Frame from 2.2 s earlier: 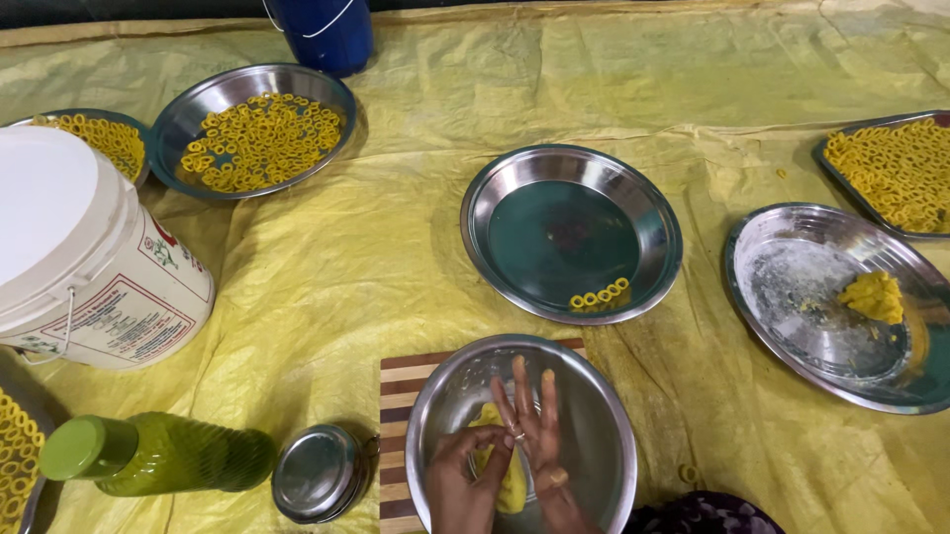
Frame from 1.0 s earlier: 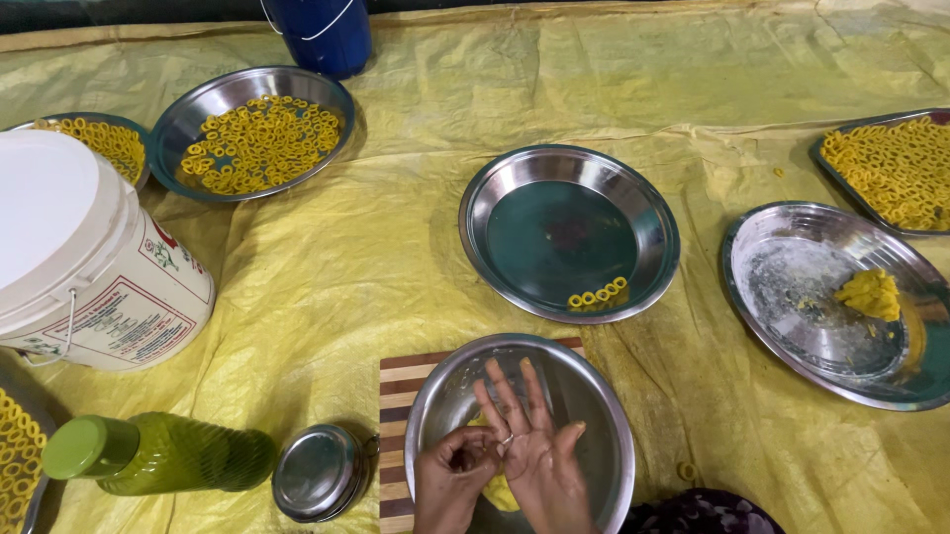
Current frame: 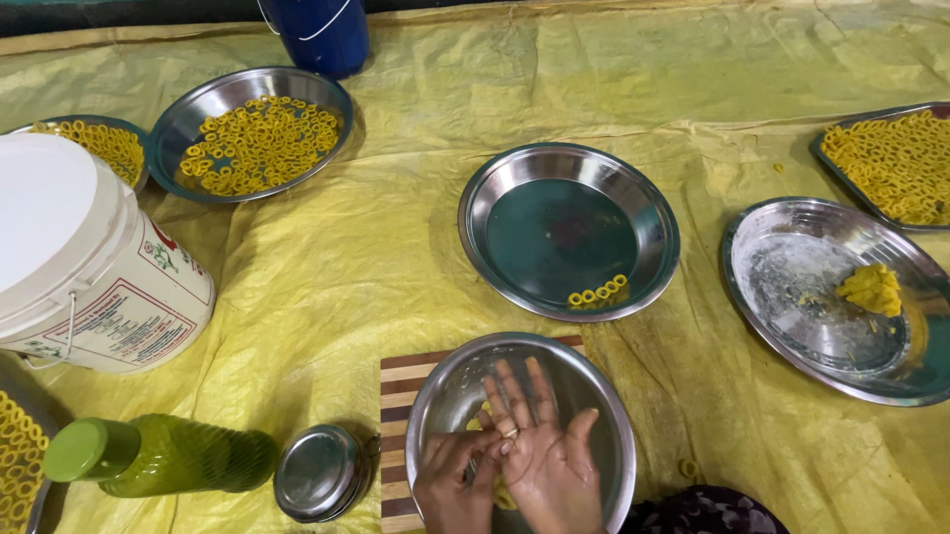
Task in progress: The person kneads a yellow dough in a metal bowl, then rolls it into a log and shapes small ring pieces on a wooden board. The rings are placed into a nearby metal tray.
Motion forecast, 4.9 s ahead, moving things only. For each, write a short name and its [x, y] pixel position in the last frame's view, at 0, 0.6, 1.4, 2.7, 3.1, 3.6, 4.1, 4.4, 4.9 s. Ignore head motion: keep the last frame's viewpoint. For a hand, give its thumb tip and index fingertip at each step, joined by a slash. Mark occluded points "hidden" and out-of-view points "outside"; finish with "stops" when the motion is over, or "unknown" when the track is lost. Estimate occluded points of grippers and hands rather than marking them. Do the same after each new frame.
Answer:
left hand: [502, 442]/[492, 427] [499, 448]/[496, 441] [508, 450]/[503, 443] [476, 440]/[483, 443] [494, 438]/[487, 433] [600, 452]/[540, 390] [523, 401]/[502, 386] [503, 399]/[494, 381] [499, 401]/[480, 386]
right hand: [599, 407]/[530, 363] [579, 437]/[532, 367] [573, 455]/[531, 368] [542, 480]/[499, 387] [600, 408]/[525, 365] [601, 423]/[535, 375] [585, 422]/[575, 366] [591, 470]/[578, 386] [578, 450]/[561, 378]

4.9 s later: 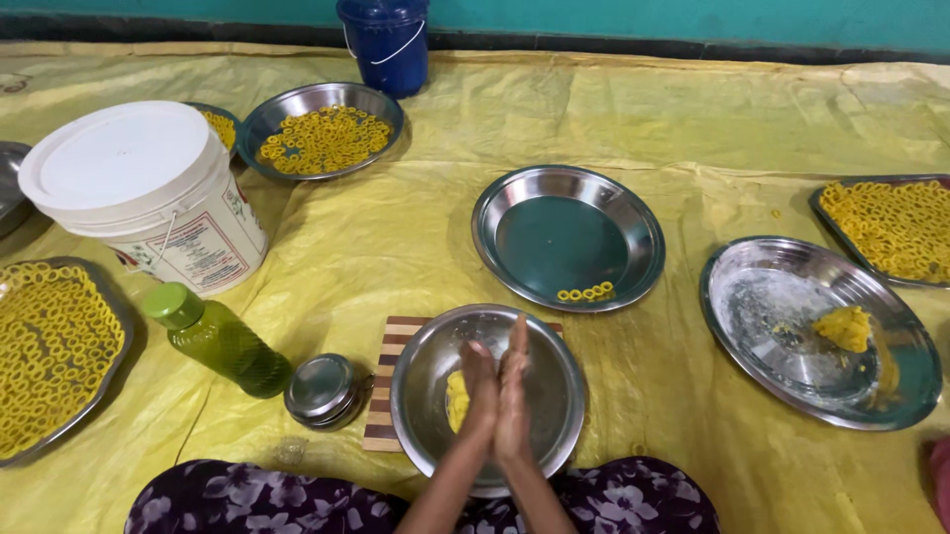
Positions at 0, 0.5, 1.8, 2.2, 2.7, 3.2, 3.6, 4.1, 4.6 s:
left hand: [477, 343]/[468, 341] [501, 379]/[512, 368] [452, 380]/[486, 389] [440, 377]/[476, 371] [438, 380]/[488, 382] [448, 366]/[503, 372] [433, 373]/[476, 364] [451, 363]/[480, 354] [450, 361]/[480, 356]
right hand: [526, 372]/[528, 327] [565, 345]/[535, 310] [465, 401]/[465, 336] [480, 395]/[488, 334] [501, 379]/[501, 335] [475, 387]/[488, 332] [495, 355]/[513, 316] [476, 368]/[490, 319] [489, 354]/[507, 309]

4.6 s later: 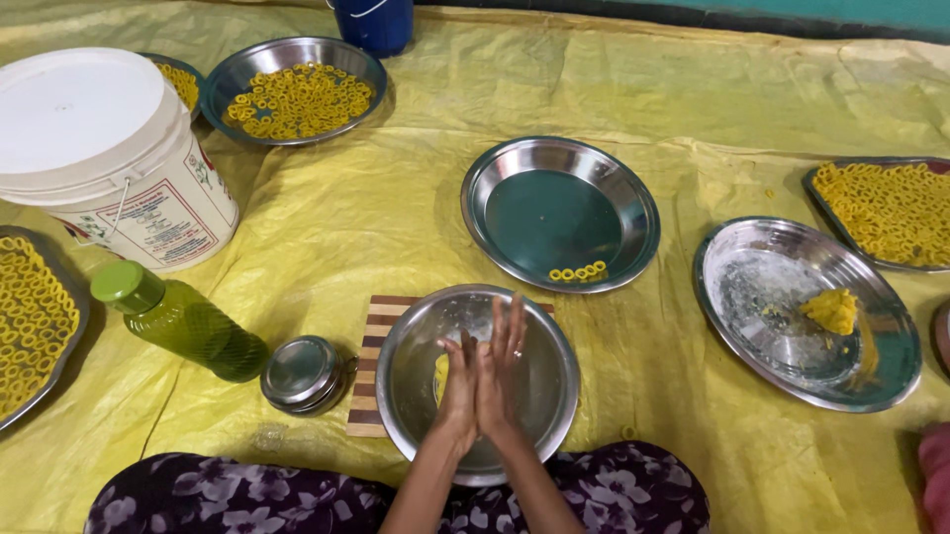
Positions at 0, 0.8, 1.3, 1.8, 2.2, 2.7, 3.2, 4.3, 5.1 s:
left hand: [440, 346]/[469, 339] [369, 313]/[449, 280] [421, 287]/[462, 264] [496, 332]/[495, 292] [501, 313]/[502, 285] [469, 326]/[480, 306] [443, 314]/[451, 315] [445, 318]/[454, 313] [445, 317]/[457, 308]
right hand: [484, 342]/[503, 293] [574, 317]/[526, 283] [554, 328]/[502, 297] [568, 317]/[516, 269] [563, 318]/[507, 252] [562, 308]/[497, 255] [478, 293]/[456, 263] [479, 292]/[458, 263] [509, 287]/[461, 266]

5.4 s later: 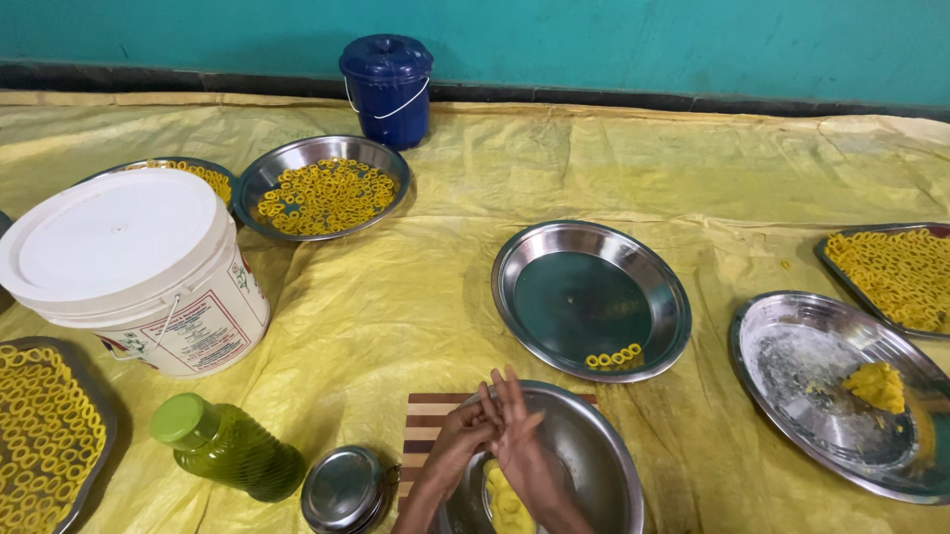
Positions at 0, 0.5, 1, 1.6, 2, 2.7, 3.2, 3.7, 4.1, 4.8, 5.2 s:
left hand: [500, 429]/[505, 422] [499, 434]/[505, 424] [497, 423]/[503, 421] [480, 419]/[512, 415] [513, 428]/[511, 386] [582, 467]/[572, 418] [473, 410]/[449, 377] [583, 503]/[561, 463] [582, 508]/[568, 473] stops
right hand: [538, 413]/[509, 373] [559, 404]/[512, 370] [516, 420]/[508, 374] [501, 420]/[509, 374] [518, 436]/[509, 405] [593, 407]/[536, 392] [540, 424]/[473, 421] [584, 407]/[534, 389] [572, 410]/[521, 394] stops

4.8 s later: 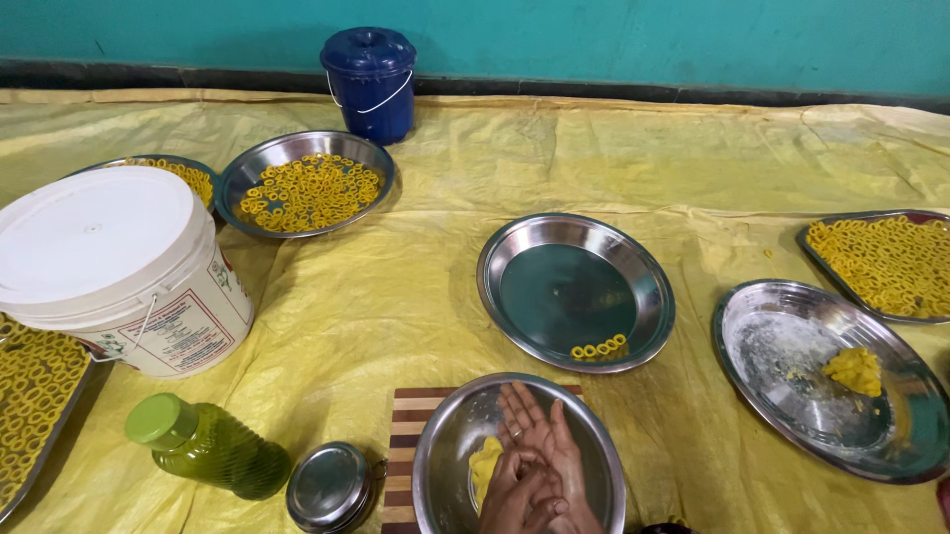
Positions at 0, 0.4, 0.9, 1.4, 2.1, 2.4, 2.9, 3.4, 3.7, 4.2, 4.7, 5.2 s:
left hand: [569, 504]/[554, 476] [568, 505]/[555, 469] [569, 508]/[557, 469] [574, 517]/[559, 488] [536, 472]/[533, 467] [451, 425]/[475, 404] [490, 449]/[544, 434] [409, 404]/[463, 379] [424, 406]/[481, 390] [427, 401]/[475, 385] stops
right hand: [560, 401]/[513, 385] [558, 402]/[512, 386] [560, 402]/[514, 385] [568, 399]/[523, 380] [550, 410]/[515, 391] [484, 442]/[488, 401] [553, 400]/[562, 379] [426, 511]/[442, 468] [437, 523]/[452, 490] [441, 511]/[450, 487] [443, 511]/[451, 490] [447, 504]/[455, 480]

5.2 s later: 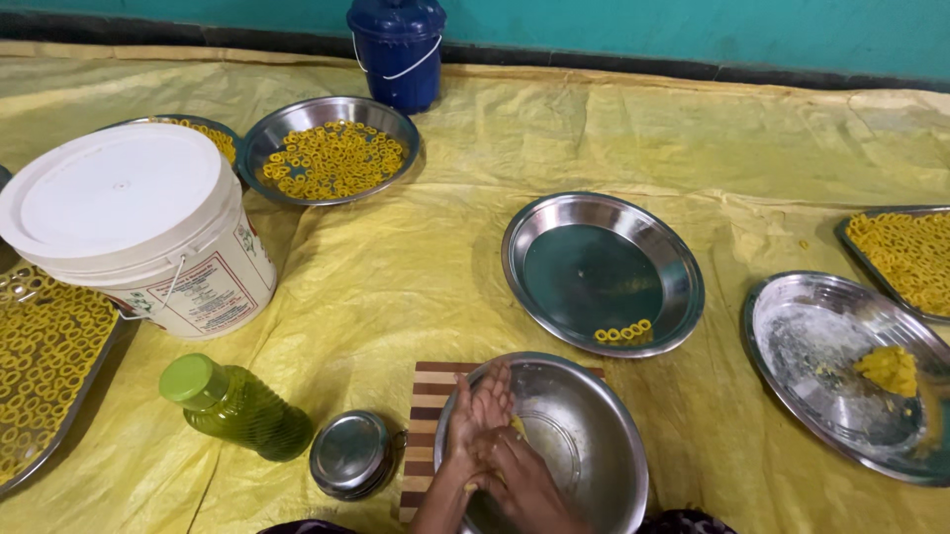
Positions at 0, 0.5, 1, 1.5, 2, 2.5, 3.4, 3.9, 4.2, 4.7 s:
left hand: [457, 376]/[499, 365] [527, 430]/[529, 419] [527, 436]/[532, 423] [524, 419]/[532, 412] [522, 416]/[531, 411] [511, 401]/[504, 430] [563, 443]/[558, 396] [475, 402]/[509, 400] [475, 401]/[505, 409] [491, 396]/[493, 385]
right hand: [472, 481]/[480, 458] [532, 427]/[545, 426] [530, 429]/[539, 427] [530, 425]/[540, 426] [536, 419]/[538, 417] [554, 399]/[552, 425] [546, 425]/[538, 410] [546, 424]/[539, 394] [510, 440]/[511, 406] [490, 447]/[524, 407]

